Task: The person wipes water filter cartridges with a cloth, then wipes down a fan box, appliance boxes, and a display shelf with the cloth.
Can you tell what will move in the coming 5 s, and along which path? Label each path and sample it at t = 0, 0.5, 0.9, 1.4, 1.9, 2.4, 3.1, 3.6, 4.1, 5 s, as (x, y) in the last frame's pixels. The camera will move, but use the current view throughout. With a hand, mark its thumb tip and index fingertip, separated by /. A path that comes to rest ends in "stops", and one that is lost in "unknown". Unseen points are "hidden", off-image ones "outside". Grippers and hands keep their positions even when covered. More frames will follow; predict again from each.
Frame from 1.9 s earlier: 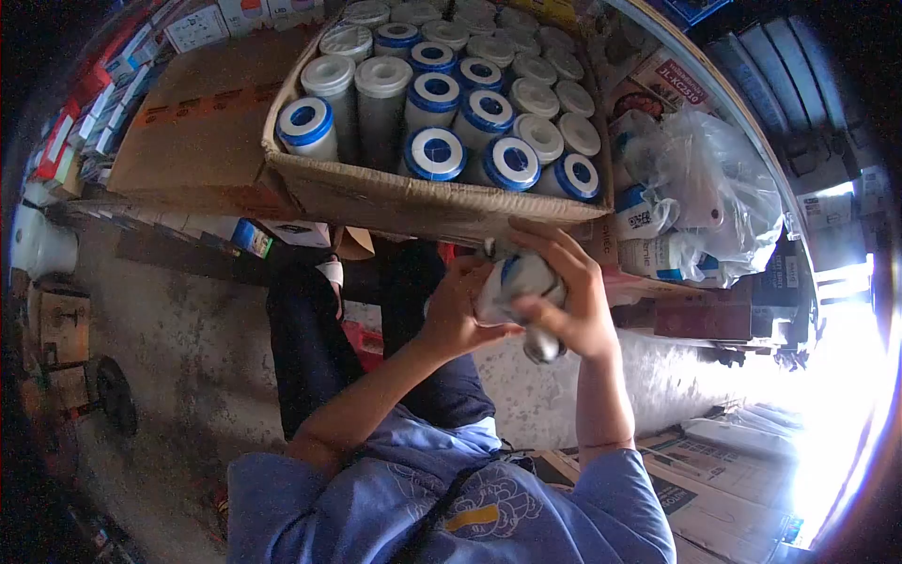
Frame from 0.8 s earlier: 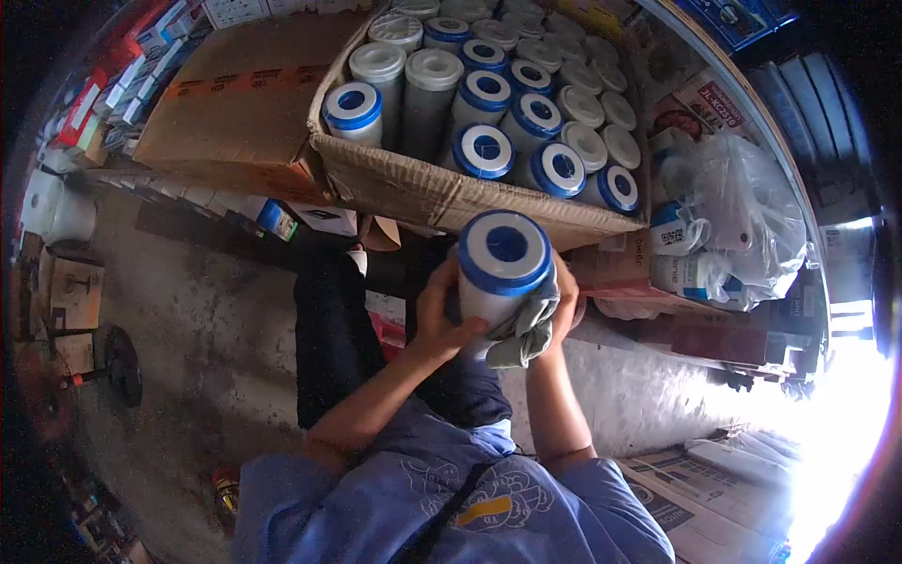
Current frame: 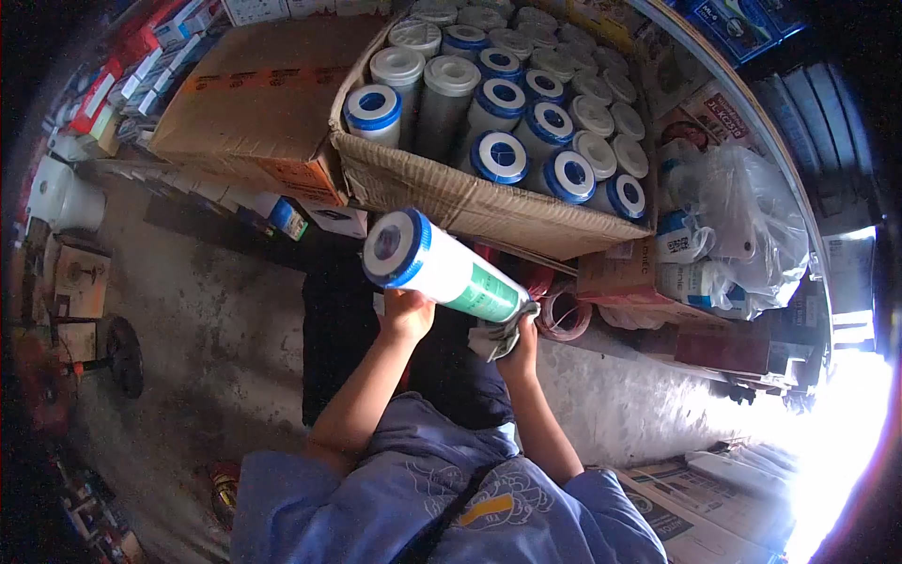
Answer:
white filter cartridge with blue ends: (448, 272) (318, 216) (294, 61) (335, 70) (334, 72) (302, 75) (291, 74) (278, 71) (267, 75) (255, 75)
grey-green cloth: (500, 334) (508, 316) (503, 322) (501, 320) (492, 319) (504, 319) (527, 312) (548, 345) (533, 348) (534, 323)
left hand: (415, 291)/(404, 236) (263, 208)/(295, 174) (284, 18)/(288, 29) (332, 65)/(330, 38) (339, 64)/(331, 39) (292, 62)/(287, 61) (281, 59)/(277, 50) (280, 75)/(268, 62) (264, 80)/(251, 71) (310, 179)/(316, 148)
right hand: (526, 315)/(512, 300) (517, 317)/(521, 309) (514, 319)/(515, 311) (506, 318)/(509, 308) (501, 313)/(504, 304) (515, 309)/(520, 303) (543, 301)/(553, 292) (577, 343)/(585, 331) (562, 370)/(570, 349) (572, 333)/(590, 311)

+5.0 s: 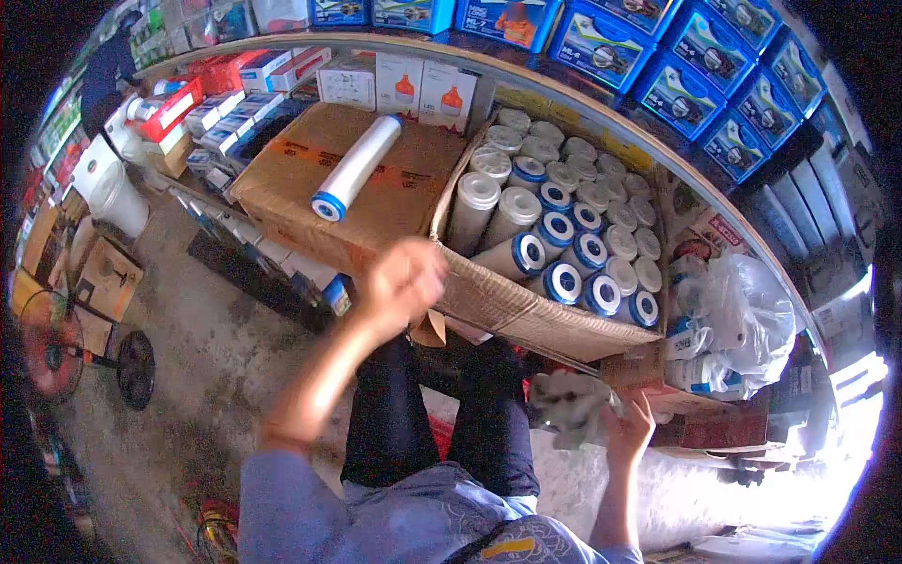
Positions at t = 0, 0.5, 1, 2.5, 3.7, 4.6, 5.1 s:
white filter cartridge with blue ends: (505, 259) (505, 259) (505, 259) (505, 259) (505, 259) (589, 247) (509, 396)
grey-green cloth: (571, 405) (439, 358) (457, 368) (505, 379) (444, 386) (417, 381) (426, 363)
left hand: (436, 283)/(437, 258) (408, 352)/(408, 329) (408, 359)/(435, 338) (485, 419)/(487, 402) (437, 386)/(449, 364) (392, 353)/(426, 342) (404, 367)/(426, 347)
right hand: (599, 411)/(613, 395) (527, 518)/(521, 487) (521, 524)/(512, 504) (495, 404)/(504, 385) (597, 427)/(579, 403) (678, 267)/(705, 218) (579, 461)/(607, 378)

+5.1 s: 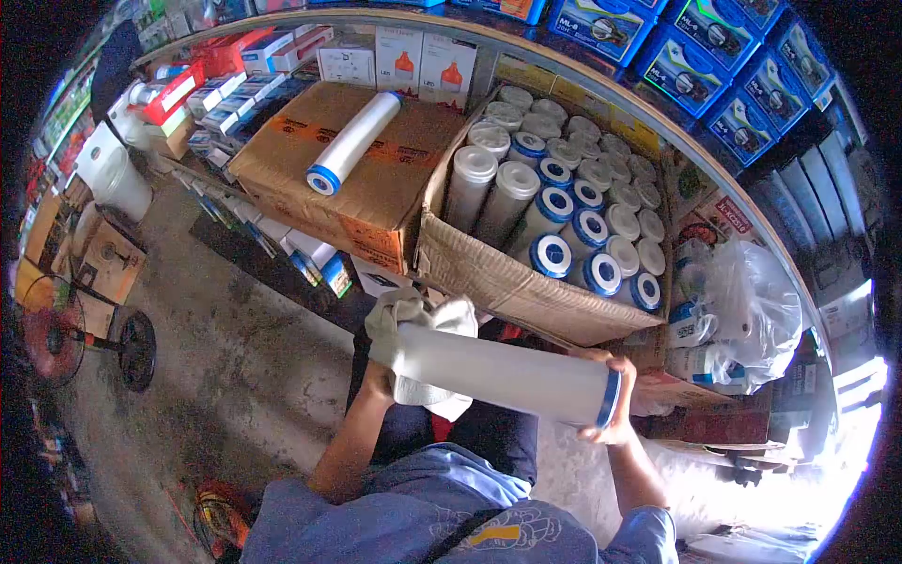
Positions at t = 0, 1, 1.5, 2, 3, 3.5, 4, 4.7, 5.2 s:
white filter cartridge with blue ends: (500, 375) (478, 368) (484, 387) (474, 386) (478, 383) (472, 379) (480, 372) (482, 380) (454, 355)
grey-green cloth: (416, 338) (399, 332) (412, 343) (410, 341) (408, 340) (409, 339) (403, 323) (399, 332) (417, 344)
left hand: (392, 341)/(417, 322) (381, 333)/(394, 328) (391, 343)/(415, 336) (384, 341)/(411, 339) (384, 339)/(406, 333) (384, 339)/(410, 336) (369, 364)/(372, 337) (388, 325)/(394, 319) (349, 325)/(398, 302)
right hand: (571, 448)/(604, 360) (569, 419)/(596, 356) (637, 526)/(572, 508) outside outside (596, 448)/(644, 372) (546, 400)/(576, 358) (522, 432)/(561, 377) (519, 405)/(510, 385)

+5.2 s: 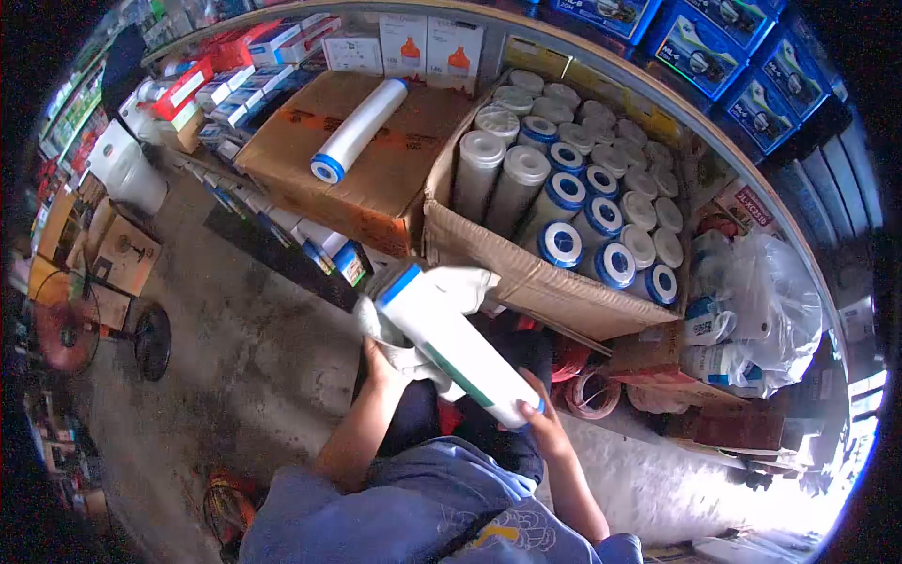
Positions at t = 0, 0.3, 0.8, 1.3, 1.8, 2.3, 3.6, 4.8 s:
white filter cartridge with blue ends: (458, 347) (440, 319) (442, 348) (462, 319) (456, 353) (472, 363) (462, 344) (609, 398)
grey-green cloth: (419, 336) (409, 337) (388, 306) (433, 343) (383, 312) (364, 299) (405, 313) (502, 386)
left hand: (350, 315)/(400, 292) (419, 319)/(466, 316) (398, 301)/(435, 286) (446, 292)/(478, 287) (376, 303)/(411, 272) (342, 289)/(384, 264) (420, 302)/(425, 278) (533, 380)/(544, 364)
right hand: (524, 402)/(517, 379) (498, 400)/(492, 375) (481, 435)/(483, 396) (509, 418)/(541, 362) (535, 427)/(497, 409) (528, 437)/(552, 387) (512, 436)/(536, 381) (661, 435)/(676, 359)

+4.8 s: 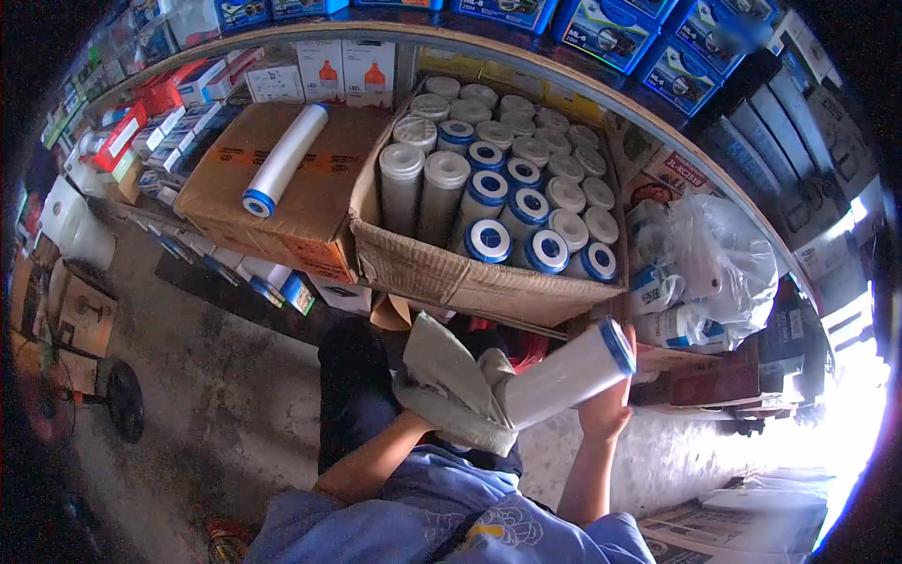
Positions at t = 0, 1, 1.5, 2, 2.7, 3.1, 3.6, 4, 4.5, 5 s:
white filter cartridge with blue ends: (558, 381) (461, 358) (425, 308) (439, 357) (357, 174) (353, 143) (350, 147) (350, 147) hidden hidden
grey-green cloth: (454, 388) (355, 331) (440, 371) (333, 318) (418, 404) (414, 450) (509, 395) (675, 381) (808, 458) (808, 494)
left hand: (482, 376)/(493, 359) (399, 339)/(389, 310) (421, 345)/(408, 328) (357, 316)/(350, 288) (412, 405)/(415, 397) (407, 441)/(393, 426) (531, 381)/(510, 365) (617, 335)/(618, 325) (789, 412)/(790, 403) (768, 508)/(778, 487)
right hand: (620, 408)/(623, 331) (541, 390)/(522, 375) (464, 421)/(476, 374) (492, 433)/(502, 387) (352, 270)/(311, 237) (297, 200)/(299, 193) (531, 422)/(510, 376) (660, 395)/(672, 393) (814, 464)/(805, 454) unknown

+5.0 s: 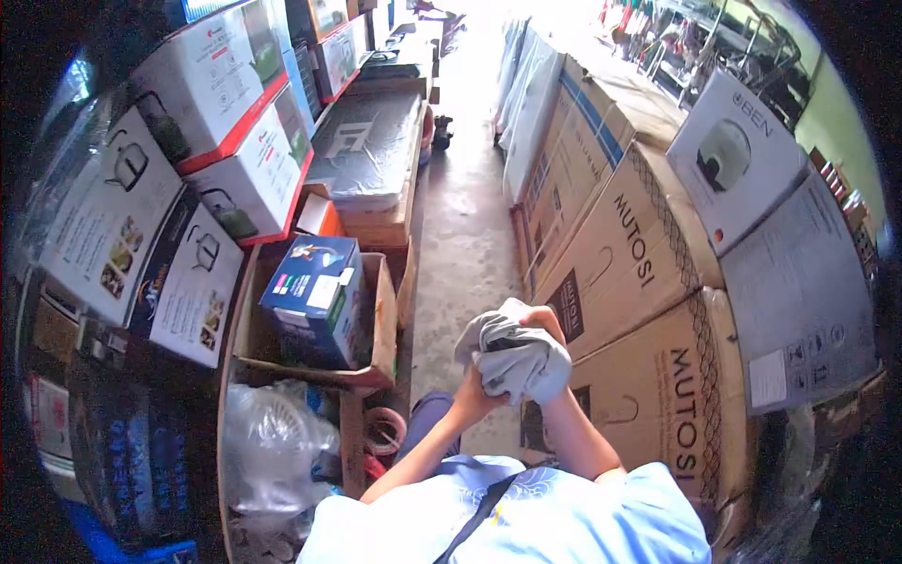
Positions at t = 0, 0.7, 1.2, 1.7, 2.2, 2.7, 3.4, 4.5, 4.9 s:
grey-green cloth: (514, 352) (473, 143) (493, 74) (493, 51) (488, 30) (469, 23) (432, 23) (427, 28) (429, 20)
left hand: (509, 394)/(490, 351) (444, 145)/(448, 141) (481, 77)/(481, 75) (468, 48)/(470, 44) (501, 9)/(504, 10) outside outside (437, 28)/(433, 27) (430, 33)/(424, 31)
right hand: (534, 337)/(522, 319) (506, 129)/(504, 122) (495, 79)/(502, 71) (495, 53)/(502, 48) (492, 28)/(497, 26) (473, 22)/(475, 19) (436, 25)/(430, 20) (428, 28)/(423, 26) (428, 20)/(426, 18)

